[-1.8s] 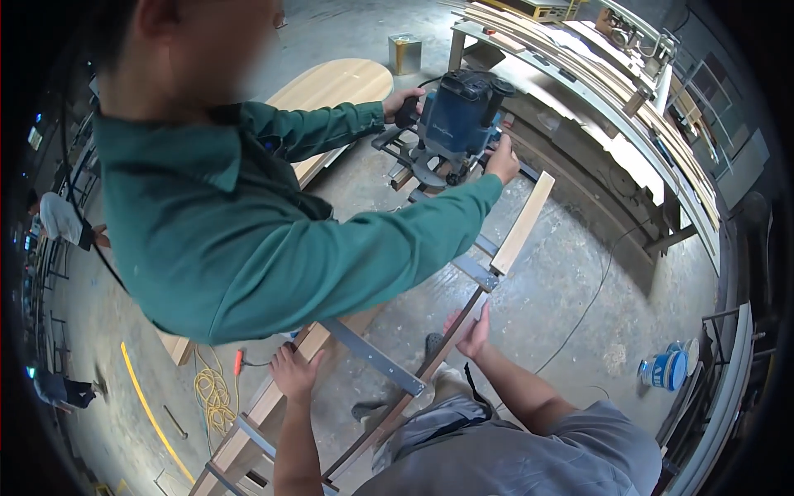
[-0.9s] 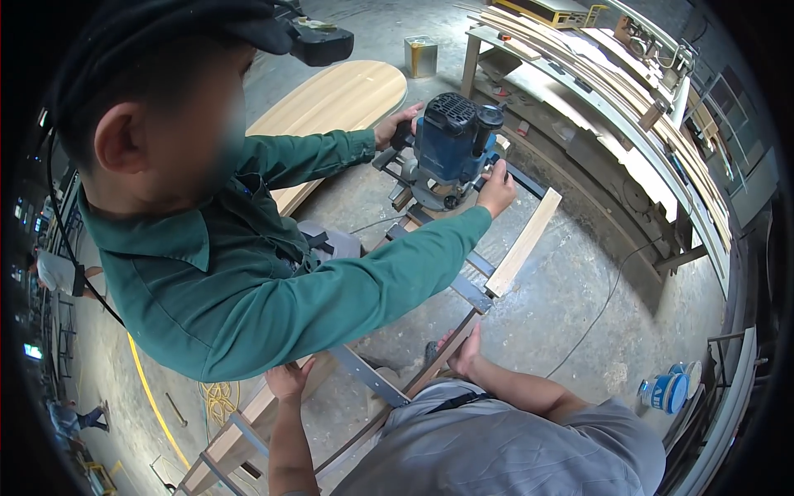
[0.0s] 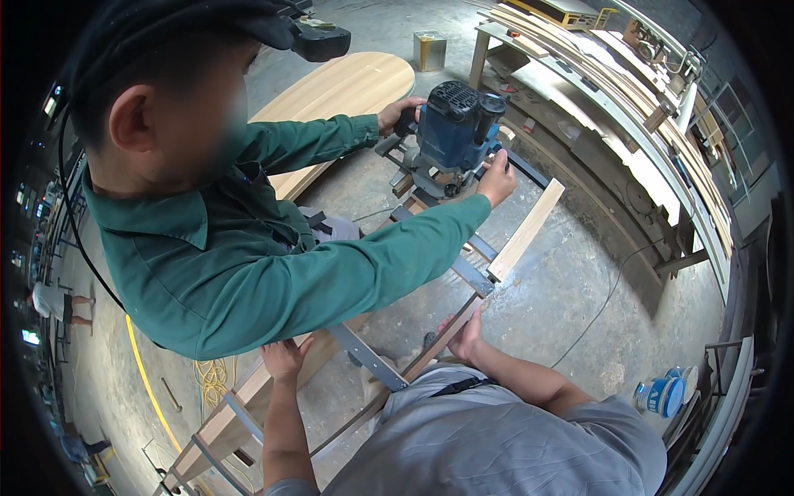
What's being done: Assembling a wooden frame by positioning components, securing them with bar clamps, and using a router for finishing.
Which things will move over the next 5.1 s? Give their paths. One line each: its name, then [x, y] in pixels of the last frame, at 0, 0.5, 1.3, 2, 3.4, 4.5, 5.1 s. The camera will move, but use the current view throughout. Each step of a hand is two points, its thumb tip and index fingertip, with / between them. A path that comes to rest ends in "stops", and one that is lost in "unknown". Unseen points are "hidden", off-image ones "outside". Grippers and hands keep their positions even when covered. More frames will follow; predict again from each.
left hand: [312, 342]/[279, 323] [311, 340]/[280, 325] [310, 341]/[279, 326] [310, 342]/[280, 335] stops

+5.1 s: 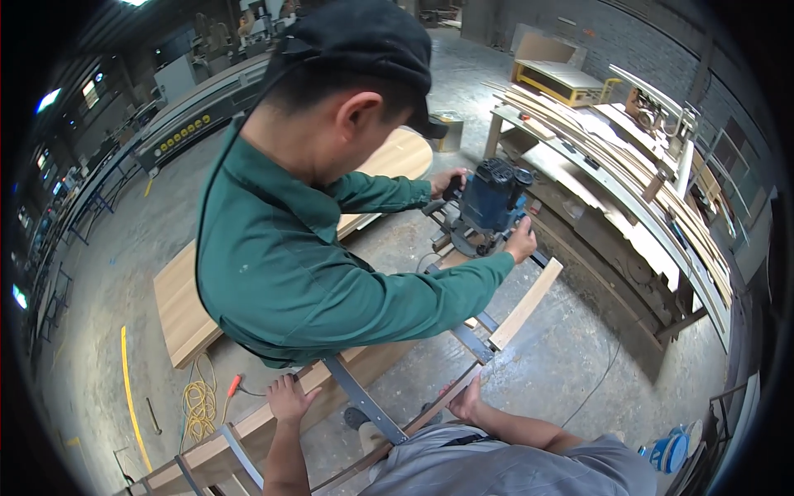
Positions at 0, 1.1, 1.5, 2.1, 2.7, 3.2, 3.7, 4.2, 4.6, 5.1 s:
left hand: [320, 391]/[290, 379] [322, 383]/[294, 372] [321, 384]/[293, 372] [320, 386]/[292, 376] [322, 385]/[293, 365] [326, 381]/[300, 356] [322, 386]/[296, 365] stops

